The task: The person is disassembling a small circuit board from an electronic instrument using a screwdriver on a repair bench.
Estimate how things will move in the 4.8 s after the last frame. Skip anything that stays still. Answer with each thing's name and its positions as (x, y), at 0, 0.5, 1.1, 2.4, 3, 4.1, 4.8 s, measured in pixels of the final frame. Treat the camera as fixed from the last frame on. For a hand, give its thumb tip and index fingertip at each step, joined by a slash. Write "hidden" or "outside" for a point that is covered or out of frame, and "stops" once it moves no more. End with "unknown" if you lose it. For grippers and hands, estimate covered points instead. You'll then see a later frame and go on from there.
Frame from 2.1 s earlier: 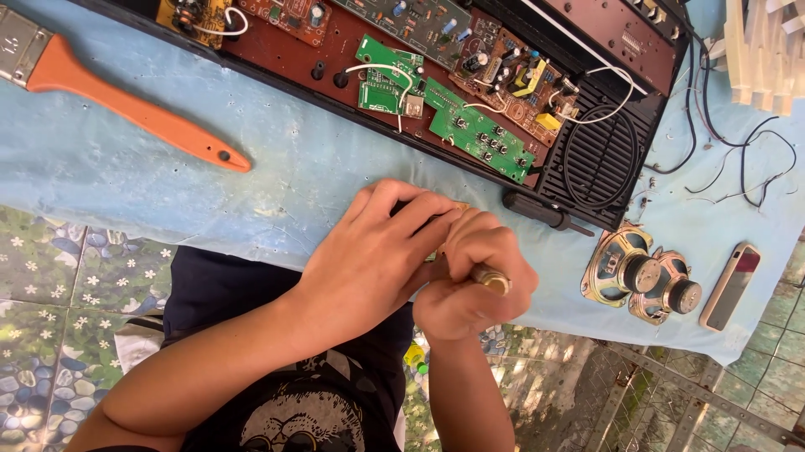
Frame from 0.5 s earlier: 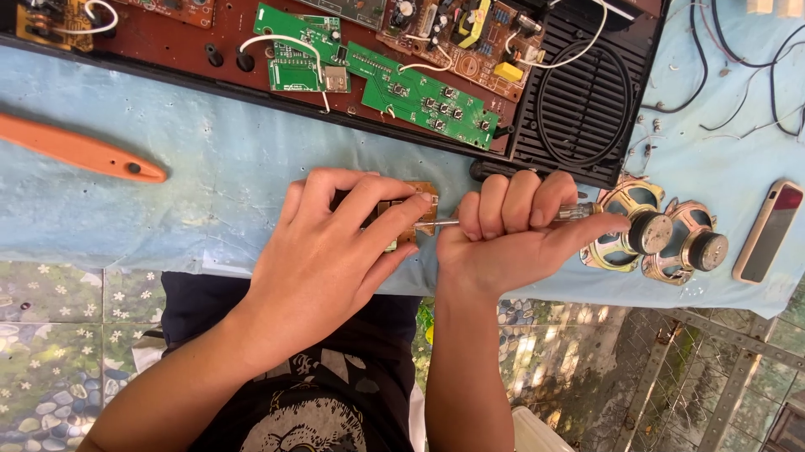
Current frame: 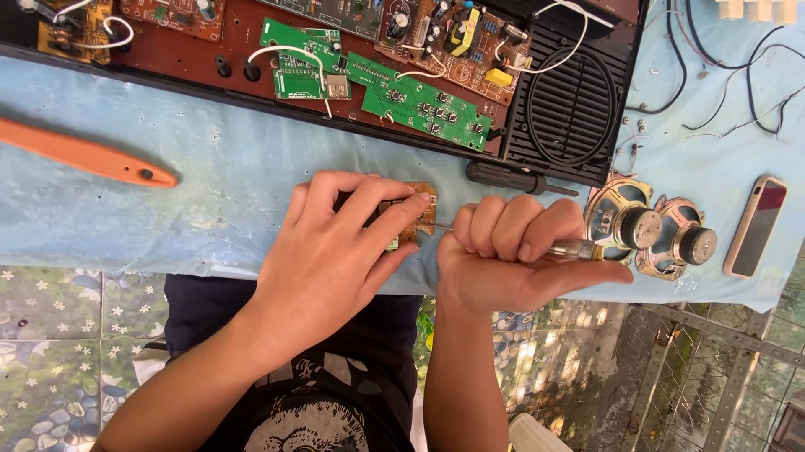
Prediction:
small brown circuit board: (402, 213) (399, 214) (399, 215) (401, 213) (391, 212) (431, 268) (439, 290)
clear-handled screwdriver: (518, 242) (517, 238) (519, 240) (518, 251) (450, 238) (515, 321) (511, 364)
left hand: (411, 240)/(423, 200) (407, 241)/(421, 204) (406, 243)/(420, 206) (406, 239)/(423, 201) (403, 231)/(405, 212) (443, 310)/(445, 246) (444, 341)/(457, 290)
right hand: (620, 279)/(528, 253) (621, 271)/(531, 251) (626, 277)/(536, 254) (612, 307)/(525, 268) (467, 260)/(422, 244) (483, 278)/(473, 259) (475, 305)/(478, 288)

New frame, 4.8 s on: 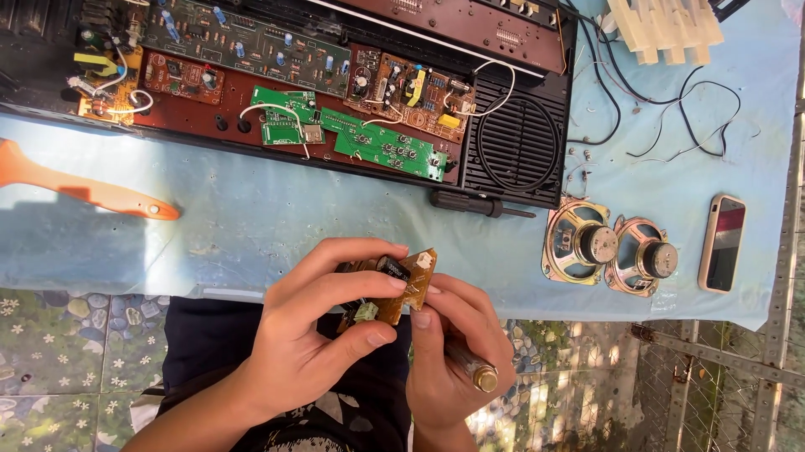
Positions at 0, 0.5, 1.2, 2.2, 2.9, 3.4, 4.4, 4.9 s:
small brown circuit board: (390, 289) (390, 289) (376, 268) (356, 232) (374, 236) stops
clear-handled screwdriver: (460, 357) (458, 357) (475, 332) (574, 173) (480, 244) (464, 247) (460, 242) (455, 244)
left hand: (388, 326)/(399, 284) (384, 327)/(401, 291) (388, 303)/(372, 249) (372, 258)/(371, 210) (381, 257)/(386, 223) stops
right hand: (426, 305)/(429, 291) (424, 304)/(424, 294) (448, 291)/(444, 289) (707, 160)/(583, 89) (567, 264)/(494, 258) (536, 273)/(466, 261) (535, 263)/(466, 256) (529, 267)/(462, 260)

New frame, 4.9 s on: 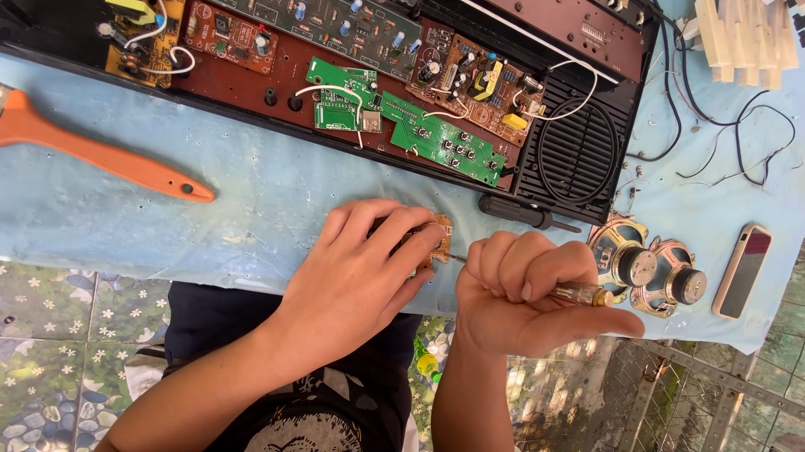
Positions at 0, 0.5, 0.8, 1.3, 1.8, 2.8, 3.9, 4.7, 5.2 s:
clear-handled screwdriver: (533, 280) (530, 277) (528, 277) (522, 277) (521, 279) (511, 283) (525, 243) (529, 265) (526, 267)
right hand: (629, 327)/(533, 294) (622, 318)/(530, 288) (620, 320)/(527, 289) (608, 326)/(518, 287) (608, 328)/(526, 289) (591, 338)/(508, 292) (617, 252)/(550, 252) (624, 296)/(550, 277) (623, 300)/(548, 279)

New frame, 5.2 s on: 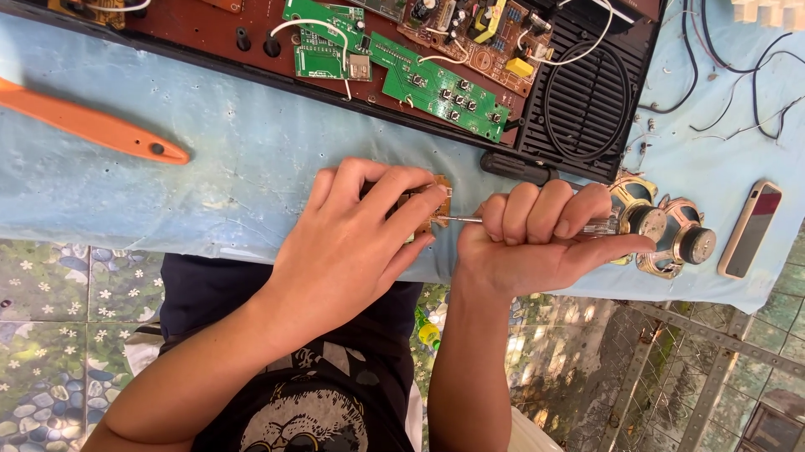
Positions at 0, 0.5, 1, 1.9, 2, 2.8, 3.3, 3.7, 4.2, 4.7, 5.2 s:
small brown circuit board: (421, 205) (424, 209) (426, 207) (428, 208) (428, 208) (450, 283) (453, 319) (454, 330) (449, 327) (456, 323) (456, 323)
clear-handled screwdriver: (535, 223) (540, 239) (546, 239) (544, 248) (545, 248) (552, 331) (523, 382) (526, 390) (517, 387) (517, 375) (522, 371)
left hand: (426, 228)/(437, 196) (432, 235)/(442, 194) (434, 236)/(444, 194) (432, 234)/(445, 194) (432, 234)/(445, 193) (470, 329)/(475, 266) (476, 377)/(491, 325) (479, 387)/(490, 344) (474, 387)/(477, 336) (478, 374)/(483, 327) (473, 380)/(482, 322)
right hand: (640, 254)/(558, 236) (645, 274)/(554, 250) (649, 286)/(553, 257) (648, 299)/(556, 261) (648, 300)/(554, 263) (533, 293)/(520, 274) (490, 322)/(491, 310) (494, 329)/(495, 321) (492, 327)/(493, 319) (495, 326)/(488, 316) (490, 324)/(484, 325)

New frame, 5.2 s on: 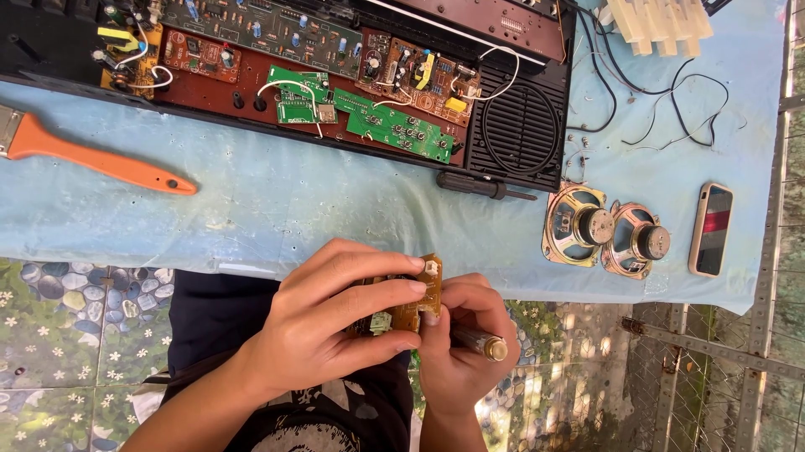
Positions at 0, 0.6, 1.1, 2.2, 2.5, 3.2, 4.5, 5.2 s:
small brown circuit board: (405, 296) (398, 298) (399, 301) (407, 309) (414, 310) (365, 233) (392, 219) (391, 221)
clear-handled screwdriver: (468, 338) (465, 352) (463, 360) (468, 350) (477, 347) (497, 264) (556, 203) (481, 222)
left hand: (417, 336)/(418, 286) (408, 333)/(415, 291) (408, 336)/(419, 300) (420, 352)/(407, 297) (423, 353)/(412, 296) (392, 264)/(377, 207) (398, 248)/(403, 207) (395, 242)/(401, 215)
right hand: (437, 299)/(435, 304) (436, 300)/(439, 297) (434, 305)/(438, 304) (445, 310)/(448, 315) (454, 313)/(459, 312) (461, 247)/(460, 256) (653, 201)/(565, 229) (558, 236)/(490, 235)

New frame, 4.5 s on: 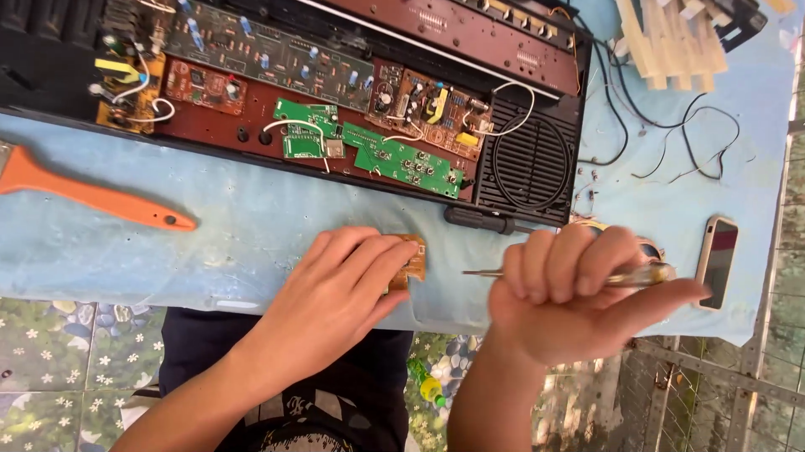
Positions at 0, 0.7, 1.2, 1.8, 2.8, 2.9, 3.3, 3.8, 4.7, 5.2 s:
small brown circuit board: (400, 261) (398, 261) (400, 262) (401, 262) (398, 261) (399, 261) (400, 261) (398, 270) (392, 277) (393, 278)
clear-handled screwdriver: (579, 275) (494, 277) (495, 288) (480, 288) (493, 268) (494, 263) (489, 253) (487, 257) (492, 272) (491, 270)
left hand: (404, 290)/(412, 251) (401, 283)/(409, 257) (401, 282)/(408, 257) (400, 284)/(409, 256) (399, 285)/(406, 257) (399, 285)/(405, 257) (401, 286)/(408, 257) (403, 294)/(409, 264) (401, 300)/(405, 270) (400, 300)/(404, 270)
right hand: (688, 293)/(586, 300) (577, 302)/(502, 289) (574, 328)/(493, 301) (550, 323)/(476, 297) (577, 285)/(508, 277) (581, 274)/(513, 270) (575, 249)/(514, 258) (577, 253)/(513, 258) (581, 287)/(513, 279) (578, 284)/(511, 278)

